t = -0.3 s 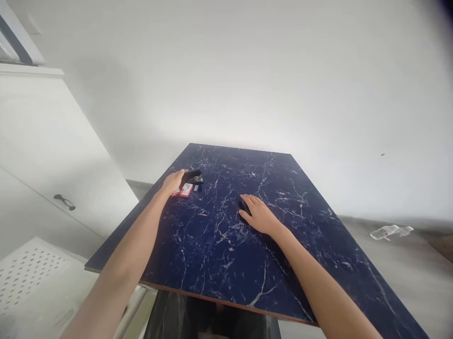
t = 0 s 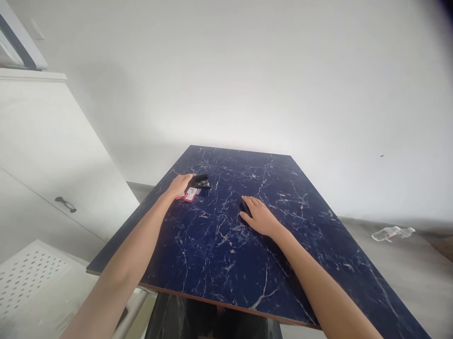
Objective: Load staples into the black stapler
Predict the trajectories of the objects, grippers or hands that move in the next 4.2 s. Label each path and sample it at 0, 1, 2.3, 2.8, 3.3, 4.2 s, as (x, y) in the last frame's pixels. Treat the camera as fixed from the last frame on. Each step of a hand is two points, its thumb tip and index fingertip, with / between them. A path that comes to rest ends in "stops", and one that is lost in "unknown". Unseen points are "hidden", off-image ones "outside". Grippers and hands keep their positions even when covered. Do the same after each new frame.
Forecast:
black stapler with orange button: (199, 181) (233, 204) stops
red and white staple box: (190, 194) (222, 220) stops
red and white staple box: (180, 197) (210, 211) stops
strip of silver staples: (198, 191) (235, 221) stops
left hand: (190, 175)/(195, 177) (218, 199)/(230, 194) (218, 198)/(227, 200) (221, 198)/(227, 201) stops
right hand: (241, 212)/(241, 196) (252, 203)/(255, 205) (250, 210)/(249, 208) (254, 211)/(249, 209) (269, 206)/(266, 210) (238, 221)/(243, 224)

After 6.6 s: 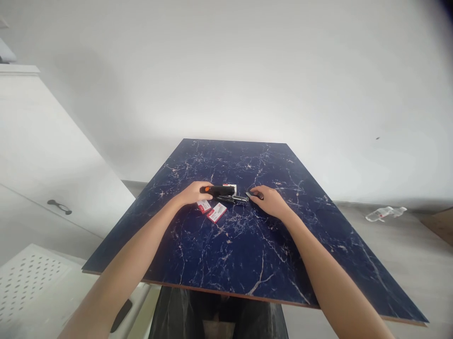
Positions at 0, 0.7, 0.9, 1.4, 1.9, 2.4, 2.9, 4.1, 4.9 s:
black stapler with orange button: (220, 192) (223, 193) (223, 193) (224, 193) (223, 193) (224, 194) (223, 194) (229, 192) (242, 195)
left hand: (212, 197)/(215, 192) (218, 199)/(219, 194) (219, 199)/(219, 195) (219, 199)/(219, 196) (220, 199)/(219, 196) (219, 199)/(219, 196) (219, 199)/(218, 195) (226, 199)/(223, 194) (234, 205)/(237, 186)
right hand: (252, 197)/(250, 192) (251, 193)/(252, 190) (250, 192)/(252, 190) (247, 194)/(246, 190) (245, 196)/(243, 193) (244, 200)/(241, 196) (233, 214)/(239, 216) (251, 197)/(250, 189) (250, 190)/(246, 184)

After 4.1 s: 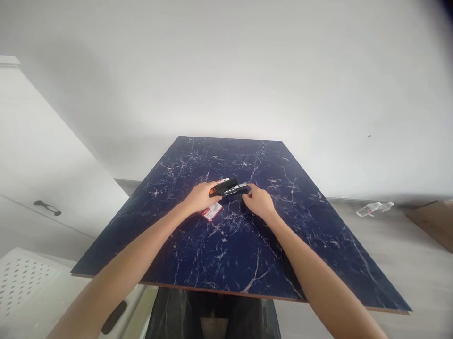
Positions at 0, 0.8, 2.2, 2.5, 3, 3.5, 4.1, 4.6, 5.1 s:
black stapler with orange button: (225, 189) (238, 193) (234, 195) (234, 194) (234, 195) (234, 194) (234, 194) (234, 194) (240, 191)
red and white staple box: (212, 211) (217, 214) (224, 210) (224, 210) (224, 210) (224, 210) (224, 210) (225, 212) hidden
red and white staple box: hidden hidden (214, 194) (222, 203) (224, 202) (224, 204) (224, 204) (224, 204) (231, 201)
small white printed box: (223, 181) (223, 181) (223, 181) (223, 181) (223, 181) (223, 180) (224, 188) (225, 188) (240, 188)
left hand: (222, 197)/(220, 192) (230, 203)/(233, 183) (215, 205)/(220, 191) (223, 217)/(231, 196) (229, 217)/(231, 186) (222, 190)/(225, 179) (223, 195)/(226, 193) (225, 218)/(228, 189) (233, 214)/(233, 180)
right hand: (248, 195)/(246, 186) (246, 187)/(242, 182) (234, 192)/(235, 188) (234, 192)/(235, 188) (235, 192)/(235, 188) (234, 192)/(235, 187) (235, 192)/(235, 188) (235, 192)/(235, 188) (240, 196)/(243, 193)

